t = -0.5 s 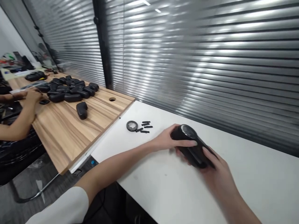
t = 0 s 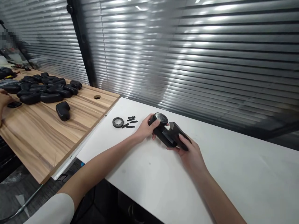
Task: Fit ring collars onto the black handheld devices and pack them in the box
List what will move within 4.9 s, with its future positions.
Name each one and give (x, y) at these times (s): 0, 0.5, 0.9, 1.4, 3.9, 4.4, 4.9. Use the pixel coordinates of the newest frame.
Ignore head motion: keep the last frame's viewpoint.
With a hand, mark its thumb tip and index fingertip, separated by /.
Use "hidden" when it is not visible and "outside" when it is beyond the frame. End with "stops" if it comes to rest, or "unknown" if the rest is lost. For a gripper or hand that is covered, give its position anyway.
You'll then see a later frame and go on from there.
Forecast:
black handheld device: (161, 129) (157, 126) (158, 127) (158, 127) (180, 134) (179, 134) (177, 134)
black plastic handle cover: (179, 136) (180, 134) (169, 135) (170, 136) hidden hidden hidden
left hand: (163, 118)/(160, 120) (158, 112)/(152, 117) (161, 116)/(154, 118) (161, 113)/(154, 117) unknown
right hand: (177, 133)/(171, 132) (183, 133)/(178, 126) (170, 139)/(164, 129) (169, 139)/(165, 129) (173, 137)/(172, 136) (172, 139)/(172, 136) (170, 138)/(173, 136)

